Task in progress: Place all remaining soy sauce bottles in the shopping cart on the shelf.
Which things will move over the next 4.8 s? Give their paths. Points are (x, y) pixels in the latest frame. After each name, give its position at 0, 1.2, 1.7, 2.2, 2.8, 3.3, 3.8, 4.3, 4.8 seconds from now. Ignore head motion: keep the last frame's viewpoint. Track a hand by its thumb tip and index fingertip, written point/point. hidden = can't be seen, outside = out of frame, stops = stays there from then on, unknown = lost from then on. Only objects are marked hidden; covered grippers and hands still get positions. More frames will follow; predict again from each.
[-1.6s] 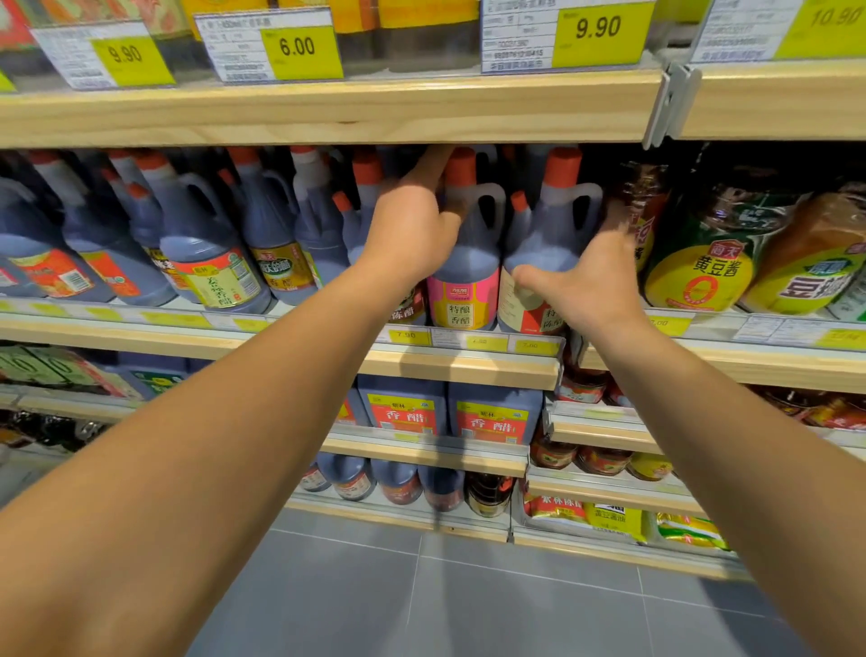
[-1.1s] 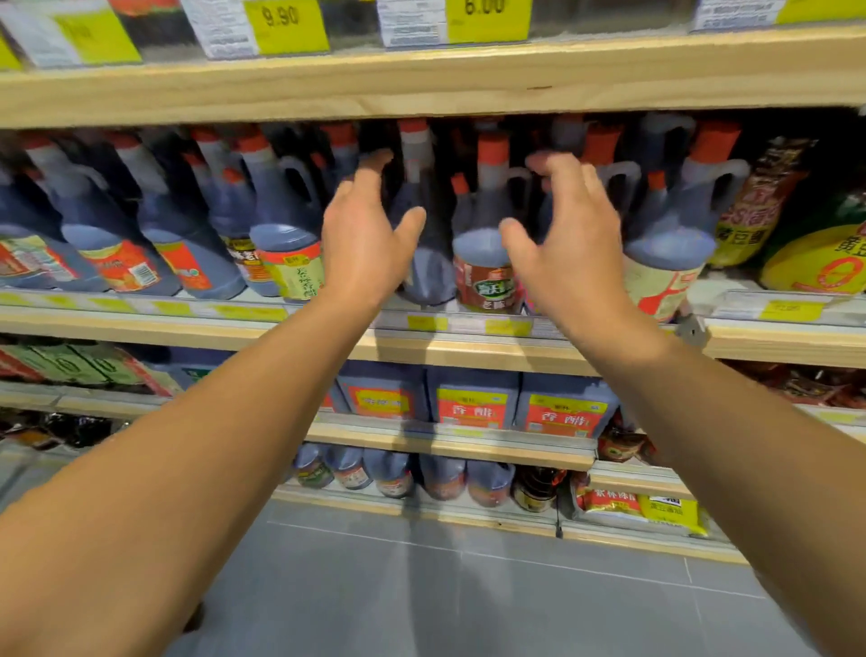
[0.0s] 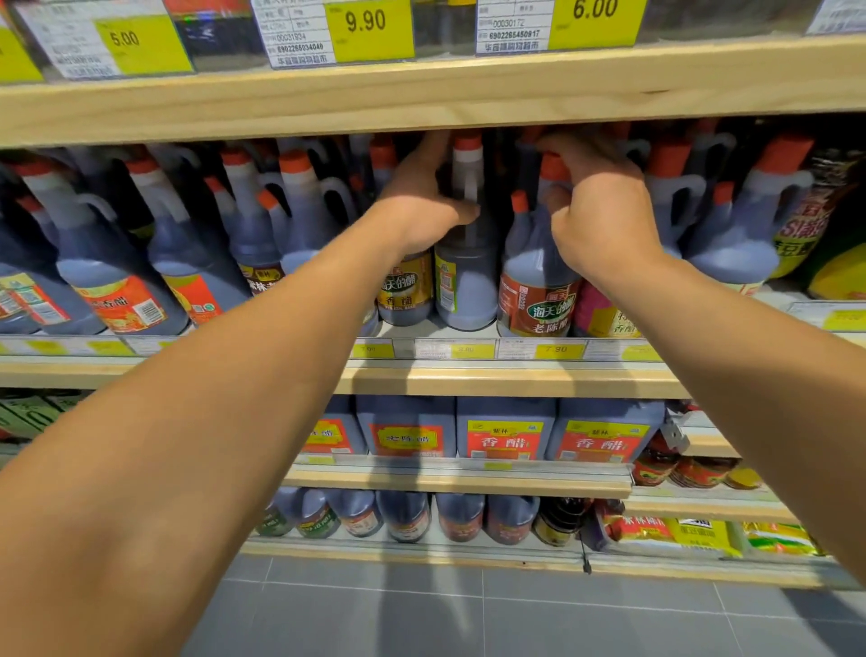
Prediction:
vinegar jug with green and yellow label: (467, 251) (460, 255) (444, 258) stops
vinegar jug with pale green and orange label: (314, 237) (314, 237) (314, 237) (319, 259) (307, 255) (297, 259) (275, 260) stops
vinegar jug with amber label: (403, 251) (403, 251) (403, 251) (403, 251) (387, 249) (377, 260) (355, 249) stops
vinegar jug with dark brown label: (257, 237) (257, 237) (257, 237) (257, 237) (257, 237) (257, 237) (257, 237) (257, 237) (244, 254)
left hand: (476, 209)/(459, 131) (485, 180)/(463, 150) (324, 219)/(287, 209) (328, 194)/(297, 155) (307, 196)/(292, 161) (297, 198)/(290, 156) (276, 206)/(265, 173) (108, 213)/(92, 200) (142, 199)/(120, 140)
right hand: (555, 183)/(538, 133) (546, 174)/(541, 139) (466, 216)/(481, 185) (371, 193)/(398, 183) (364, 178)/(383, 154) (349, 186)/(359, 165) (339, 207)/(372, 200) (176, 210)/(203, 189) (205, 191)/(220, 139)

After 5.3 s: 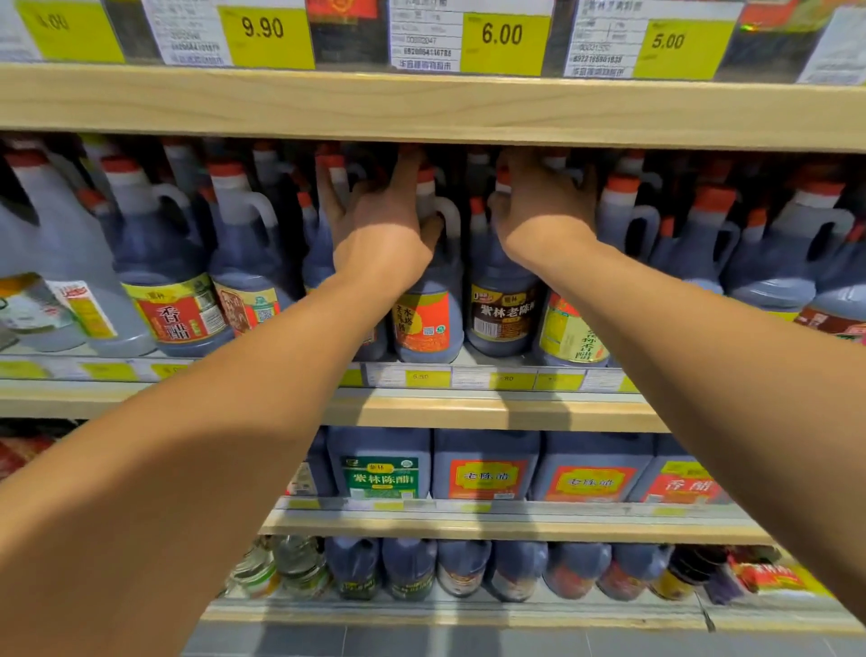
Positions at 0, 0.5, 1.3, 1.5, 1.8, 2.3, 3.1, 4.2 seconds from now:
vinegar jug with yellow circle on orange label: (428, 282) (422, 285) (409, 298) (409, 298) (409, 298) (409, 298) (413, 285) hidden
vinegar jug with orange label: (332, 257) (332, 257) (332, 257) (332, 257) (340, 277) (335, 278) stops
vinegar jug with red and yellow label: (165, 271) (165, 271) (165, 271) (165, 271) (165, 271) (165, 271) (165, 271) (248, 278)
left hand: (431, 211)/(414, 151) (428, 219)/(422, 168) (240, 214)/(211, 209) (211, 216)/(181, 231) (249, 196)/(222, 164) (248, 202)/(232, 163) (250, 246)/(214, 213) (62, 236)/(40, 239)
right hand: (500, 188)/(506, 160) (497, 197)/(502, 180) (359, 217)/(379, 177) (314, 212)/(342, 201) (317, 217)/(342, 173) (312, 198)/(320, 160) (411, 186)/(409, 174) (118, 190)/(150, 180)

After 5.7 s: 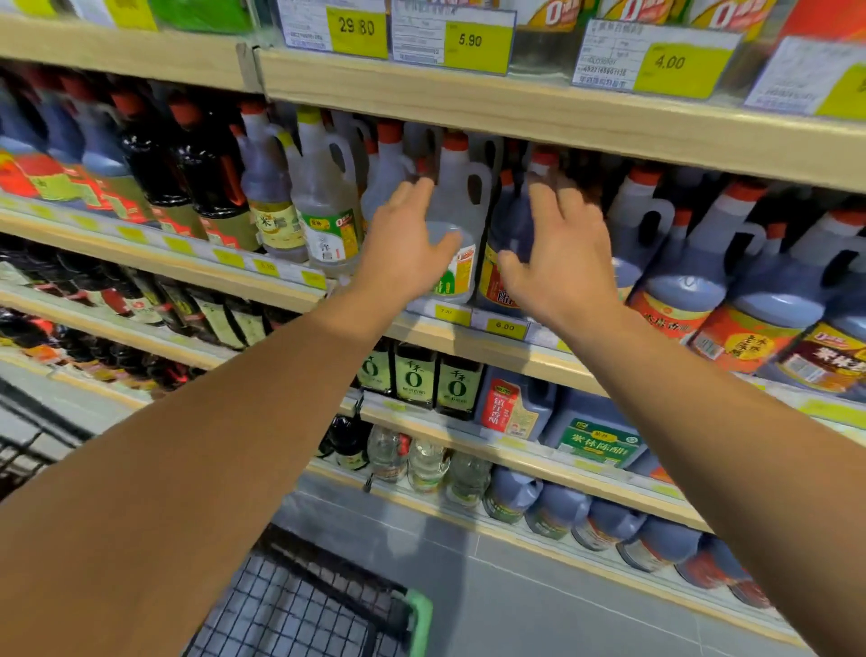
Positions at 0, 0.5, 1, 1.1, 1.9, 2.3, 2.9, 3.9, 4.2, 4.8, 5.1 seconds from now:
left hand: (456, 232)/(429, 198) (332, 521)/(280, 389) outside unknown
right hand: (505, 253)/(533, 195) (412, 516)/(447, 375) unknown

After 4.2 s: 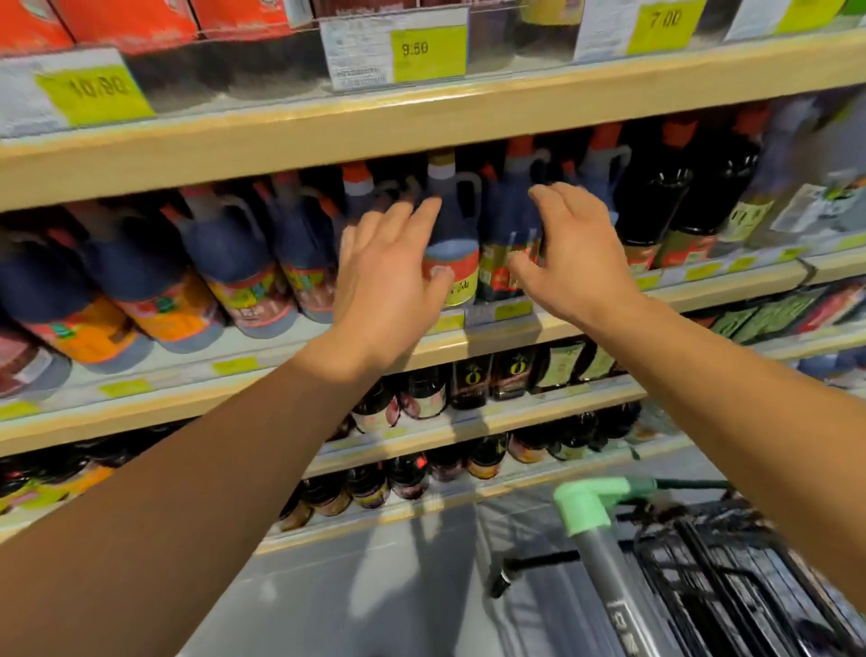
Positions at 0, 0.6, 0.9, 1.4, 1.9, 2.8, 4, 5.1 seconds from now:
soy sauce jug with red and yellow label: (360, 224) (360, 224) (360, 224) (360, 224) (360, 224) (375, 258) (373, 238) (373, 238)
soy sauce jug with brown and yellow label: (309, 255) (309, 255) (309, 255) (309, 255) (309, 255) (311, 258) (285, 265) (285, 265)
left hand: (447, 264)/(428, 199) (471, 211)/(448, 186) (454, 214)/(439, 158) (452, 223)/(424, 171) (407, 266)/(380, 205) (282, 195)/(256, 167) (215, 274)/(177, 251) (83, 208)/(82, 168)
right hand: (514, 252)/(537, 191) (509, 174)/(523, 152) (513, 153)/(529, 137) (517, 146)/(527, 127) (489, 225)/(504, 184) (354, 193)/(351, 147) (299, 270)/(297, 217) (182, 192)/(192, 168)

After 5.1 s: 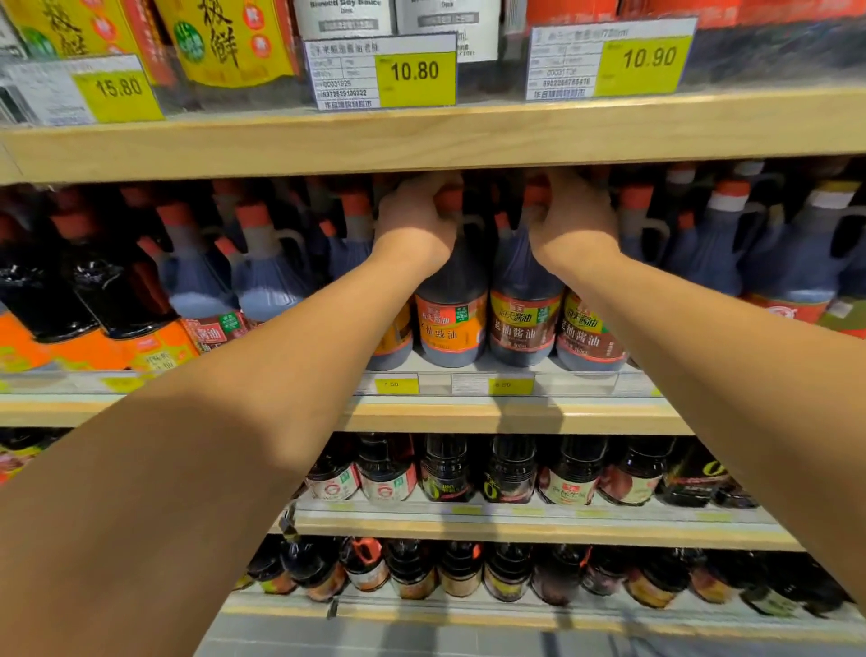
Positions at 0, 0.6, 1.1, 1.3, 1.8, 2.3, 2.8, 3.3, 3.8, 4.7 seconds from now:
soy sauce jug with orange label: (372, 278) (372, 278) (372, 278) (372, 278) (367, 289) (353, 294) (335, 293) (293, 282) hidden hidden
soy sauce jug with maroon label: (271, 271) (271, 271) (271, 271) (271, 271) (294, 296) (306, 294) (303, 292) (281, 313) stops
soy sauce jug with maroon label: (200, 284) (200, 284) (200, 284) (200, 284) (200, 284) (200, 284) (200, 284) (200, 284) (211, 295) (211, 299)
left hand: (446, 203)/(452, 170) (450, 200)/(454, 176) (377, 259)/(357, 235) (264, 272)/(240, 245) (261, 251)/(243, 186) (270, 243)/(267, 188) (265, 249)/(262, 188) (69, 294)/(48, 237) (92, 260)/(80, 226) (87, 289)/(84, 227)
right hand: (536, 199)/(540, 181) (538, 196)/(535, 185) (461, 272)/(470, 226) (376, 279)/(383, 230) (357, 221)/(369, 184) (349, 222)/(354, 194) (336, 228)/(349, 188) (164, 269)/(179, 217) (208, 228)/(198, 190) (199, 228)/(220, 208)

